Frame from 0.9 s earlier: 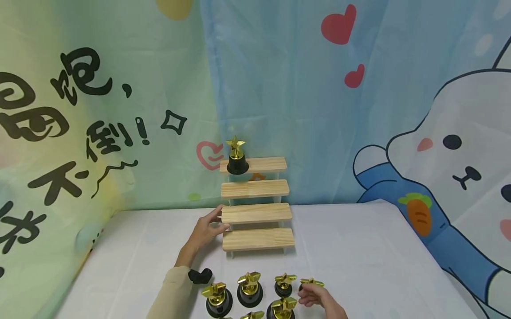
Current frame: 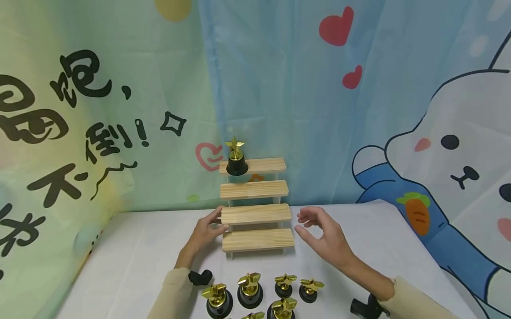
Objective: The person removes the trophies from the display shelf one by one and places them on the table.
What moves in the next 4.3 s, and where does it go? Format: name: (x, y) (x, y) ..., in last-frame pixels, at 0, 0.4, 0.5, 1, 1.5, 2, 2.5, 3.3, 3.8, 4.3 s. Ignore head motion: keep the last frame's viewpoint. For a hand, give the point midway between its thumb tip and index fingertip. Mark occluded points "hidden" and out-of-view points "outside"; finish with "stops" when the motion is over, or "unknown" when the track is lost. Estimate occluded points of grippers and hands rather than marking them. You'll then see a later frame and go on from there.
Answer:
gold star trophy with black base: (236, 159) (236, 159) (236, 159) (236, 159) (236, 159) (237, 158) (237, 158) (238, 164) (240, 195) hidden
right hand: (307, 218) (295, 186) (292, 182) (271, 166) (254, 161) (247, 160) (247, 160) (248, 168) (250, 196) unknown

